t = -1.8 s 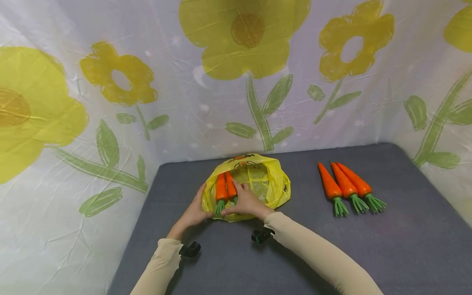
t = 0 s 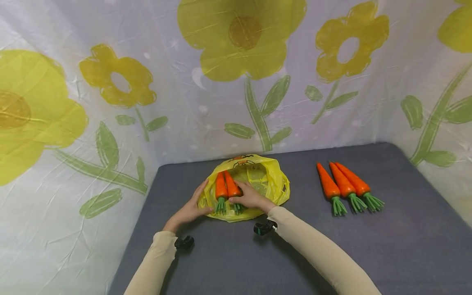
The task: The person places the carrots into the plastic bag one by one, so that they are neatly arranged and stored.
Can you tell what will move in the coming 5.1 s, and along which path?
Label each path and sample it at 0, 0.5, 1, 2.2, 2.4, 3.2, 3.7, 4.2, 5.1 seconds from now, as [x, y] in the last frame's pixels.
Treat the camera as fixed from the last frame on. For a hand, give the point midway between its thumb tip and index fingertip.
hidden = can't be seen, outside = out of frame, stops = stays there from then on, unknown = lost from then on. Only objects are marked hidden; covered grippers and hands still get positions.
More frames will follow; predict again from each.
orange toy carrot: [330, 187] [330, 187] [330, 187] [330, 187] [330, 187] [330, 187] [330, 187] [330, 187] [316, 187]
right hand: [228, 189] [227, 188] [227, 187] [240, 178] [247, 175] [293, 168] [315, 166] [318, 169] [315, 175]

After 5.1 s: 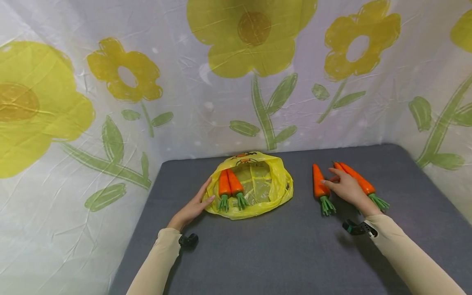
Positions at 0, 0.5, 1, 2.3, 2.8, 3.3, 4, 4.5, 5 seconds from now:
orange toy carrot: [321, 187] [321, 186] [320, 186] [320, 186] [319, 186] [319, 185] [314, 182] [305, 183] [297, 183]
right hand: [319, 175] [316, 180] [314, 182] [313, 182] [312, 182] [312, 182] [307, 179] [298, 180] [290, 181]

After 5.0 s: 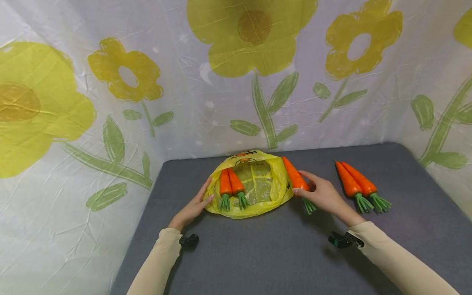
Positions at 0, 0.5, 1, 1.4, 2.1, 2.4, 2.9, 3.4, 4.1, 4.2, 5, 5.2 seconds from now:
orange toy carrot: [298, 182] [286, 186] [274, 191] [266, 192] [255, 185] [252, 183] [249, 179] stops
right hand: [291, 180] [280, 185] [267, 189] [259, 189] [249, 182] [246, 180] stops

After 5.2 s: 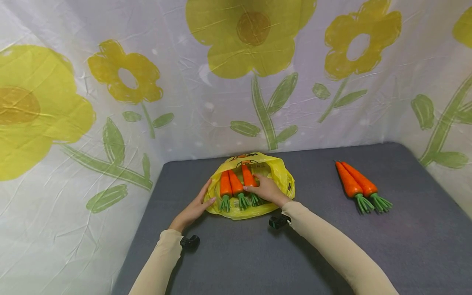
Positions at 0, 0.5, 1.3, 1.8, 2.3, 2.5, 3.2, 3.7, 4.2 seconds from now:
right hand: [245, 180] [248, 177] [267, 181] [298, 181] [332, 172] [342, 172] [345, 176] [342, 178] [338, 179]

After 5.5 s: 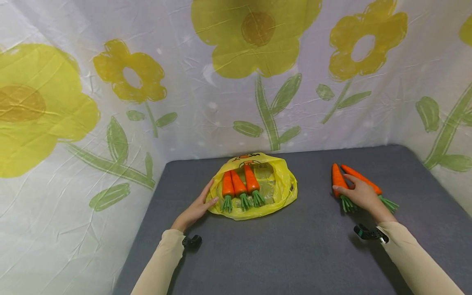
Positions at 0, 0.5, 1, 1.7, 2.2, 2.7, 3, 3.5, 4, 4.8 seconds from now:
orange toy carrot: [340, 185] [337, 185] [334, 184] [332, 185] [333, 185] [333, 184] [330, 182] [320, 183] [308, 186] [293, 193]
right hand: [334, 180] [331, 179] [328, 179] [326, 179] [326, 179] [326, 179] [323, 177] [313, 178] [300, 181] [286, 188]

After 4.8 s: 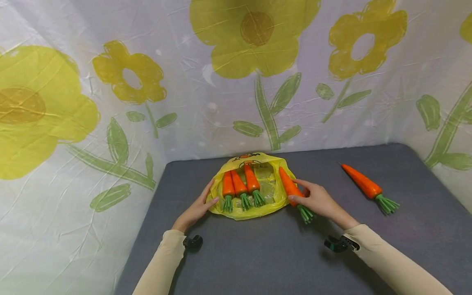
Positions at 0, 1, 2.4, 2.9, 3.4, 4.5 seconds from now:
orange toy carrot: [293, 193] [274, 189] [264, 180] stops
right hand: [286, 188] [267, 185] [256, 175] stops

